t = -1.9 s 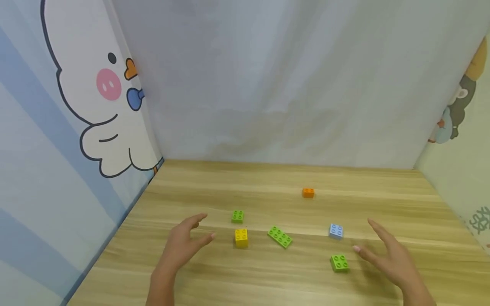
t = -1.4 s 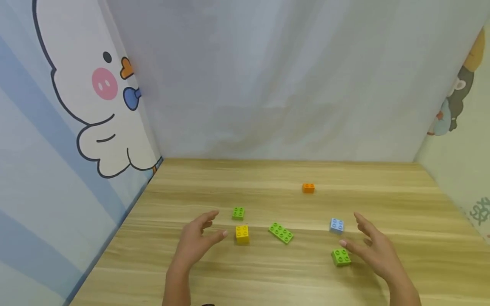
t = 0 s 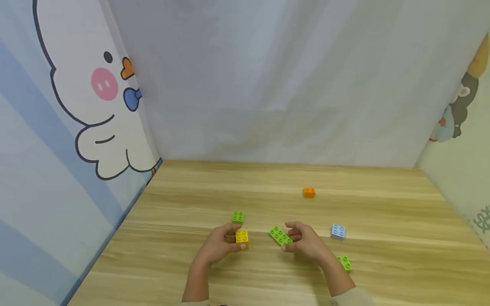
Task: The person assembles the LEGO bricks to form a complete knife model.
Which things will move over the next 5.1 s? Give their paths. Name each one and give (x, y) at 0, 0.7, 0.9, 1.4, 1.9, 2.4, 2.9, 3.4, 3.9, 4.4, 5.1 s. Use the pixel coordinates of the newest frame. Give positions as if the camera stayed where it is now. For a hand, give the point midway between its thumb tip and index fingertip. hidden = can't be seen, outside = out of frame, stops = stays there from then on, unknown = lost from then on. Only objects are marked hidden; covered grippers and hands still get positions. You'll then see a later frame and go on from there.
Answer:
yellow square brick: (242, 239) (242, 241) (242, 240) (251, 242) (263, 243) (274, 243) (282, 246) (285, 249) stops
long green plate brick: (280, 236) (280, 238) (281, 237) (291, 238) (300, 237) (298, 230) (296, 232) (289, 238) (285, 239) stops
left hand: (241, 231) (239, 234) (239, 232) (247, 234) (258, 234) (267, 235) (276, 236) stops
right hand: (278, 230) (279, 238) (282, 237) (292, 238) (299, 235) (298, 229) (296, 230) (288, 234) (285, 235) stops

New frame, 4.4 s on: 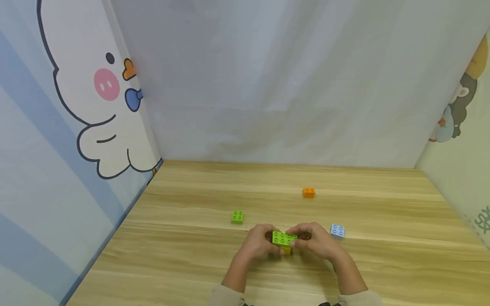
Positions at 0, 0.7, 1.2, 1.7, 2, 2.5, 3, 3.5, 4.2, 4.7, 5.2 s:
right hand: (284, 233) (282, 234) (283, 235) (283, 235) (283, 236) (283, 236) (283, 237) (283, 237) (283, 236) (294, 229) (311, 227)

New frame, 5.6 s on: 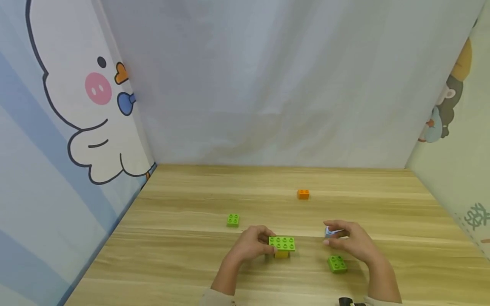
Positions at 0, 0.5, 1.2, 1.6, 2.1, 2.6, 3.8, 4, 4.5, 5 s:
light blue square brick: (330, 232) (330, 232) (330, 232) (334, 232) (336, 231) (329, 231) (306, 234) (303, 235) (293, 237) (288, 238)
right hand: (316, 226) (327, 224) (330, 229) (329, 231) (330, 227) (324, 224) (301, 228) (298, 230) (290, 231) (284, 230)

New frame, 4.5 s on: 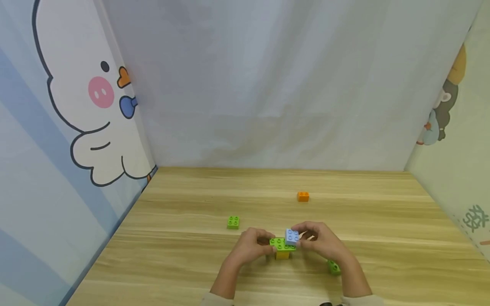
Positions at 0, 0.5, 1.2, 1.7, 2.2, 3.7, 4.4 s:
right hand: (289, 232) (283, 231) (280, 234) (281, 235) (279, 237) (290, 237) (315, 246)

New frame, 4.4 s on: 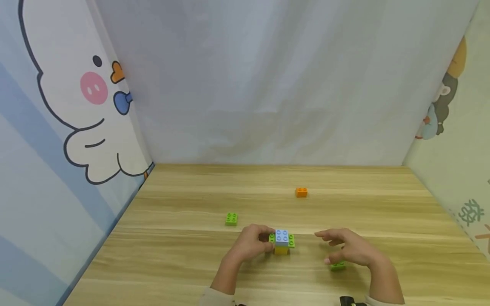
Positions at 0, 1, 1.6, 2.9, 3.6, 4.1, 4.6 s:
green square brick: (337, 264) (333, 262) (334, 259) (306, 227) (291, 226) (286, 228) (284, 230)
right hand: (312, 241) (327, 256) (328, 254) (301, 224) (287, 223) (283, 224) (280, 226)

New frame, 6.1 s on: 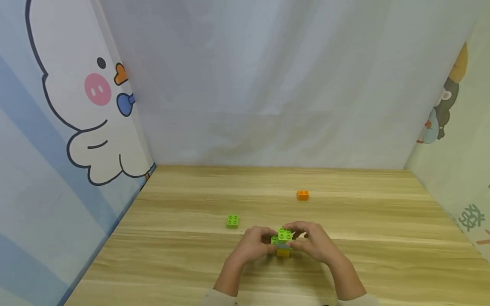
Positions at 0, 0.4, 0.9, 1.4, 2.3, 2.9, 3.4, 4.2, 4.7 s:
left hand: (273, 237) (274, 237) (272, 237) (271, 237) (268, 229) (259, 223) (251, 219) (234, 218) (228, 218)

